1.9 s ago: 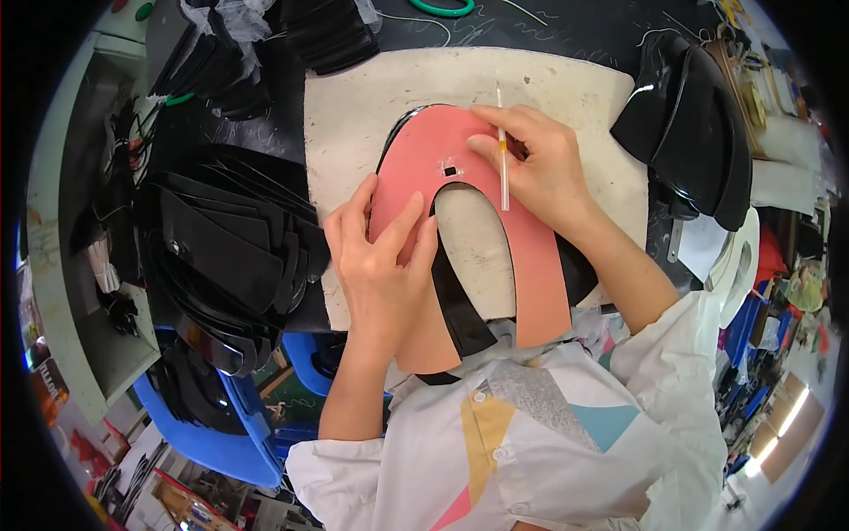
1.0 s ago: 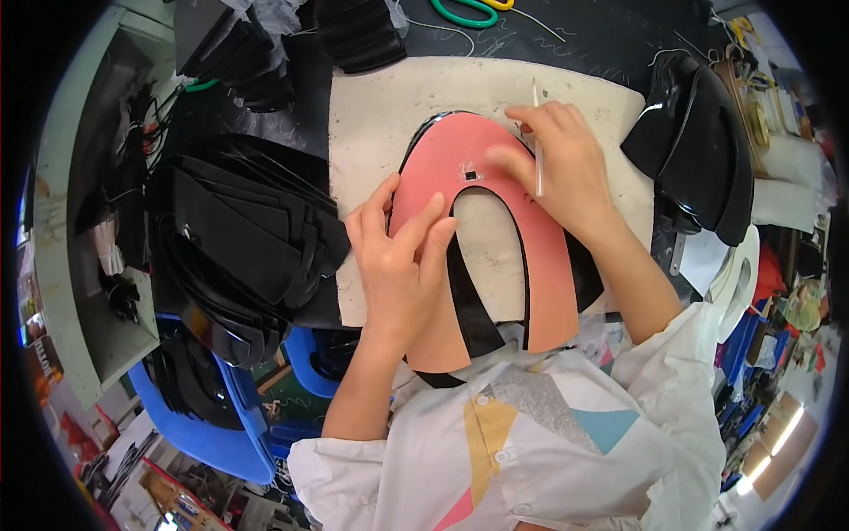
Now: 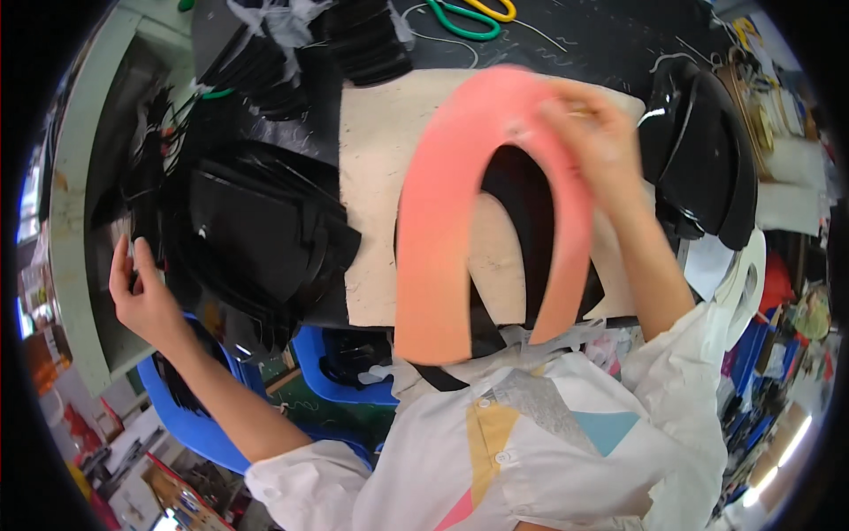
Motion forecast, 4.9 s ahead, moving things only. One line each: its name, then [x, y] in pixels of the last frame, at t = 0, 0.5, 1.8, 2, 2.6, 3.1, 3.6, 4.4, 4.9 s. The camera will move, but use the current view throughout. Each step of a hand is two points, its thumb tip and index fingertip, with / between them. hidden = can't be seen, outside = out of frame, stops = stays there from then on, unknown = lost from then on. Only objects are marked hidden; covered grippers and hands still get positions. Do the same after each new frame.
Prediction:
pink U-shaped template: [511, 126] [474, 167] [698, 79] [712, 90] [490, 155] [475, 172] [470, 172] [484, 173] [726, 70]
white marking pen with yellow band: [584, 114] [527, 156] [736, 156] [740, 169] [558, 160] [533, 167] [530, 166] hidden hidden
glossy black U-shaped shoe upper: [515, 179] [515, 179] [486, 167] [487, 165] [238, 226] [247, 231] stops
glossy black U-shaped shoe upper: hidden hidden hidden hidden [475, 314] [475, 314] [475, 314] [475, 314] [475, 181]
left hand: [139, 243]/[125, 239] [446, 232]/[447, 208] [451, 220]/[425, 173] [454, 220]/[442, 196] [176, 230]/[157, 220] [447, 239]/[444, 214] [448, 236]/[447, 213] [460, 228]/[445, 192] [447, 218]/[432, 181]
right hand: [543, 109]/[544, 94] [494, 155]/[500, 125] [714, 98]/[708, 90] [724, 112]/[714, 99] [509, 145]/[519, 111] [493, 169]/[502, 132] [487, 174]/[493, 180] [577, 117]/[581, 98] [733, 105]/[724, 90]

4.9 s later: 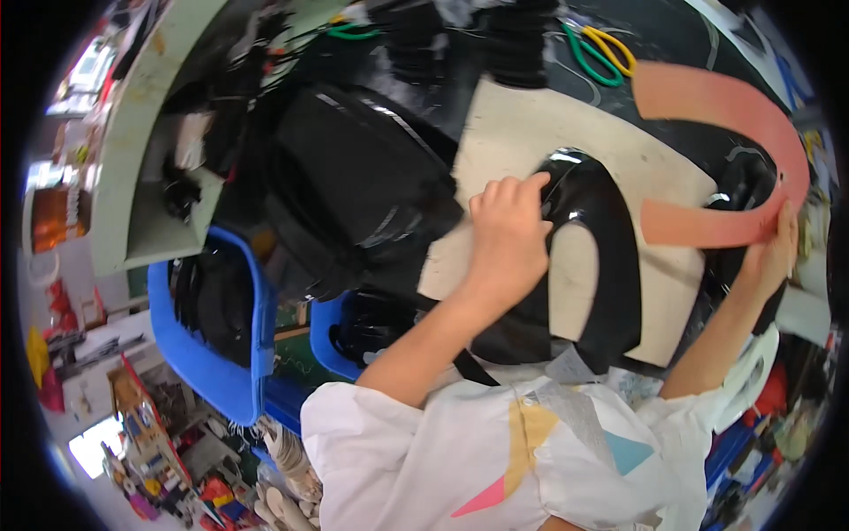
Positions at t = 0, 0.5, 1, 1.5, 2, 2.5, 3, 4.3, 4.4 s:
pink U-shaped template: [788, 175] [588, 177] [571, 196] [564, 192] [581, 193] [763, 166] [567, 193] [588, 192] [667, 148]
white marking pen with yellow band: hidden [634, 203] [621, 206] [616, 199] [626, 200] [619, 194] [612, 189] [623, 205] [690, 189]
glossy black U-shaped shoe upper: [584, 199] [343, 166] [375, 164] [375, 164] [375, 164] hidden hidden hidden hidden
glossy black U-shaped shoe upper: hidden [553, 282] [553, 282] [553, 282] [553, 282] [382, 109] [361, 180] stops
glossy black U-shaped shoe upper: hidden hidden hidden hidden hidden [590, 188] [590, 188] [590, 188] [615, 215]
left hand: [543, 223]/[544, 187] [256, 128]/[238, 104] [537, 237]/[548, 211] [541, 231]/[551, 211] [548, 231]/[555, 201] [293, 155]/[287, 139] [537, 241]/[541, 212] [556, 236]/[559, 199] [550, 235]/[546, 185]
right hand: [786, 207]/[782, 192] [615, 180]/[621, 160] [600, 197]/[611, 173] [587, 193]/[587, 200] [618, 184]/[624, 169] [780, 202]/[775, 188] [590, 175]/[592, 157] [625, 176]/[628, 158] [689, 157]/[699, 147]

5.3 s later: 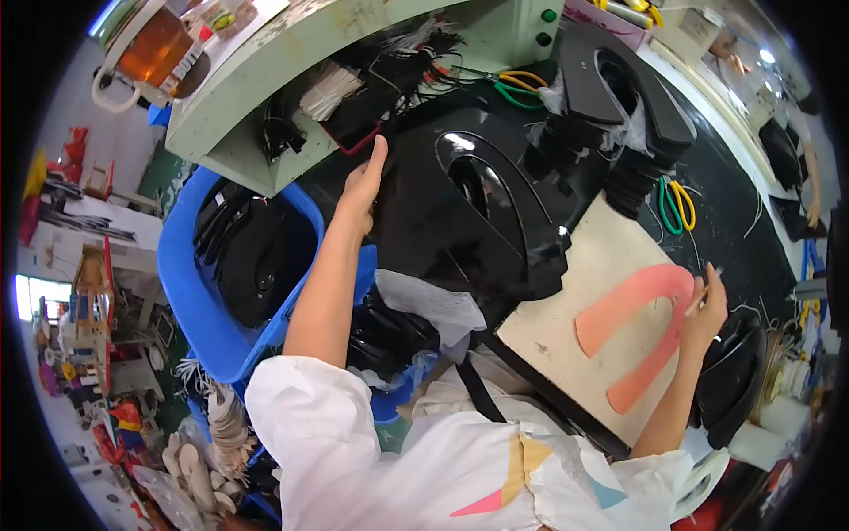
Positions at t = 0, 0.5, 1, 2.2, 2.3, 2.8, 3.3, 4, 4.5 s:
white marking pen with yellow band: [699, 275] [471, 242] [450, 313] [537, 233] [557, 222] hidden hidden hidden [669, 331]
stack of glossy black shoe uppers: hidden [460, 213] [425, 213] [214, 238] [206, 227] [206, 227] [206, 227] [206, 227] hidden
stack of glossy black shoe uppers: [511, 226] [511, 226] [511, 226] [511, 226] [511, 226] [458, 211] [270, 227] [242, 275] [257, 267]
left hand: [384, 137]/[398, 165] [423, 131]/[433, 156] [396, 266]/[394, 205] [172, 262]/[171, 300] [205, 234]/[195, 234] [434, 185]/[402, 161] [323, 260]/[312, 210] [245, 313]/[248, 311] [396, 288]/[398, 272]
right hand: [701, 279]/[710, 265] [441, 248]/[452, 201] [403, 337]/[416, 255] [522, 225]/[516, 205] [536, 203]/[541, 183] [519, 212]/[536, 193] [578, 203]/[580, 189] [577, 225]/[579, 210] [663, 315]/[675, 310]

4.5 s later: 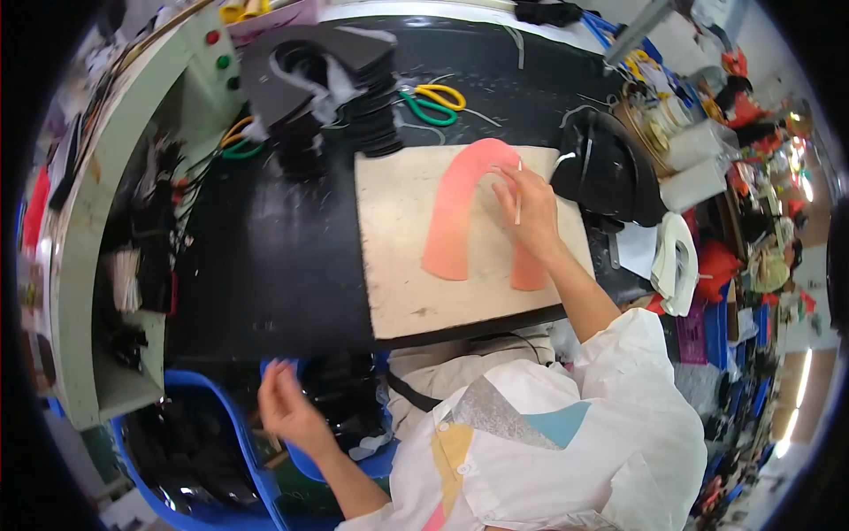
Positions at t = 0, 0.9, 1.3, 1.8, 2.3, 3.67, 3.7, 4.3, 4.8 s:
pink U-shaped template: [487, 159] [448, 174] [448, 174] [448, 174] [448, 174] [448, 174] [448, 174] [448, 174] [534, 105]
white marking pen with yellow band: [517, 194] hidden hidden [702, 237] [650, 139] [665, 214] [666, 211] [602, 181] [622, 183]
thick stack of glossy black shoe uppers: [610, 170] [608, 178] [619, 175] [660, 189] [654, 219] [607, 178] [609, 176] [549, 224] [502, 238]
left hand: [284, 374]/[274, 361] [625, 163]/[607, 129] [623, 136]/[613, 152] [665, 194]/[639, 171] [629, 196]/[649, 195] [620, 241]/[591, 195] [623, 268]/[592, 205] [544, 311]/[498, 112] [492, 291]/[390, 208]
right hand: [500, 188]/[506, 174] [628, 151]/[620, 163] [640, 154]/[636, 143] [702, 267]/[677, 192] [691, 138]/[627, 142] [616, 223]/[663, 165] [618, 220]/[666, 162] [557, 123]/[549, 109] [564, 107]/[570, 100]

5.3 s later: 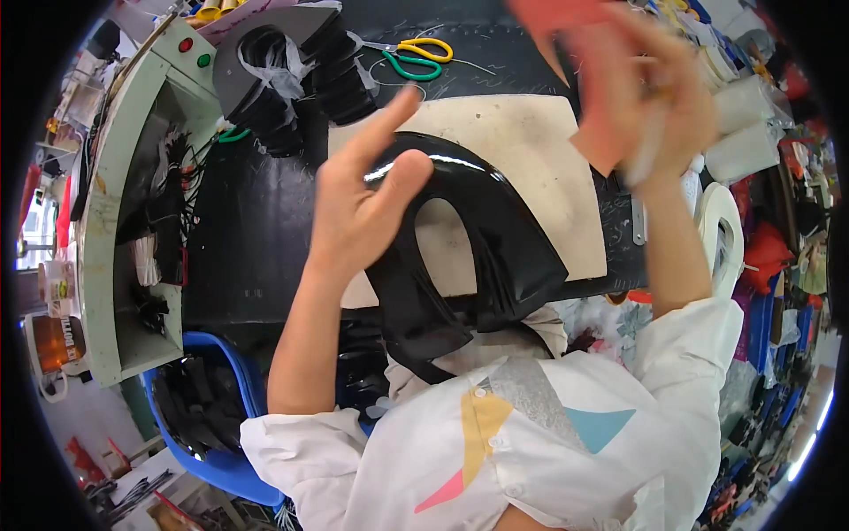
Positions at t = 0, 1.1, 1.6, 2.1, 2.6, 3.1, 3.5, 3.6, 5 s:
pink U-shaped template: [590, 40] [443, 142] [438, 184] [443, 183] [449, 182] [644, 58] [486, 106] [449, 147] [444, 174]
white marking pen with yellow band: [650, 139] [552, 148] [524, 181] [484, 151] [489, 146] [693, 131] [540, 130] [510, 133] [491, 141]
glossy black U-shaped shoe upper: hidden hidden hidden hidden hidden [431, 168] [272, 241] stops
left hand: [429, 151]/[400, 97] [345, 183]/[346, 157] [408, 224]/[411, 195] [410, 222]/[413, 194] [412, 219]/[413, 190] [400, 215]/[389, 188] [210, 263]/[205, 254] [222, 272]/[216, 266] [405, 211]/[402, 187]
right hand: [584, 50]/[599, 15] [496, 140]/[491, 123] [485, 177]/[486, 151] [436, 162]/[454, 171] [444, 127]/[454, 125] [664, 79]/[656, 74] [521, 99]/[516, 87] [467, 124]/[465, 105] [452, 135]/[466, 124]

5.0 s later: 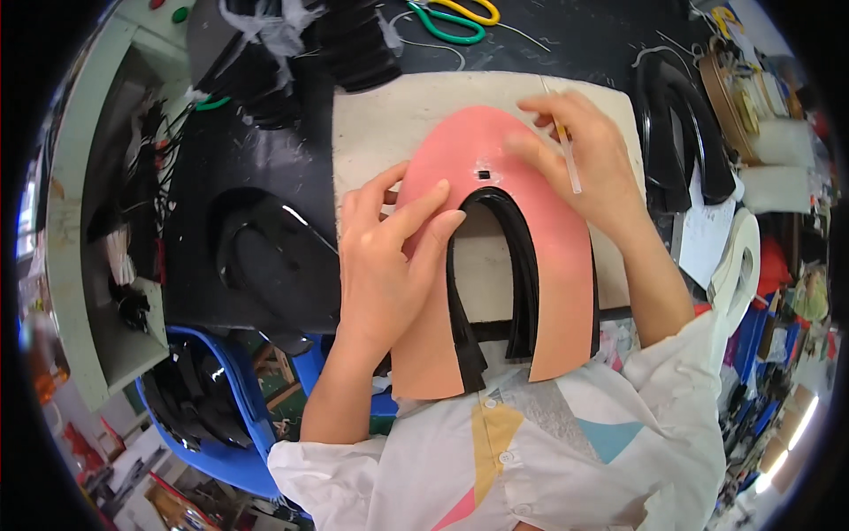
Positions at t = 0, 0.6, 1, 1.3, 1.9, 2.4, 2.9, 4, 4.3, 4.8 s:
pink U-shaped template: [482, 163] [611, 73] [486, 175] [481, 173] [471, 173] [648, 63] [736, 74] [472, 166] [465, 167] [533, 111]
white marking pen with yellow band: [565, 146] [715, 136] [547, 161] [551, 156] [529, 156] hidden hidden [570, 142] [531, 146] [642, 130]
glossy black U-shaped shoe upper: hidden [451, 170] hidden hidden hidden [515, 205] [481, 181] [271, 263] stops
glossy black U-shaped shoe upper: hidden hidden hidden hidden hidden hidden hidden [457, 335] [457, 335] [505, 178]
left hand: [442, 221]/[441, 188] [177, 267]/[169, 250] [447, 247]/[438, 210] [441, 233]/[445, 202] [444, 232]/[446, 202] [451, 229]/[418, 180] [413, 243]/[399, 215] [434, 218]/[437, 193] [435, 216]/[439, 187] [431, 207]/[425, 166]
right hand: [517, 129]/[533, 115] [661, 84]/[644, 72] [510, 159]/[515, 127] [523, 135]/[528, 108] [483, 179]/[489, 175] [695, 95]/[690, 92] [749, 126]/[741, 111] [502, 152]/[502, 139] [478, 162]/[484, 159] [574, 102]/[575, 97]

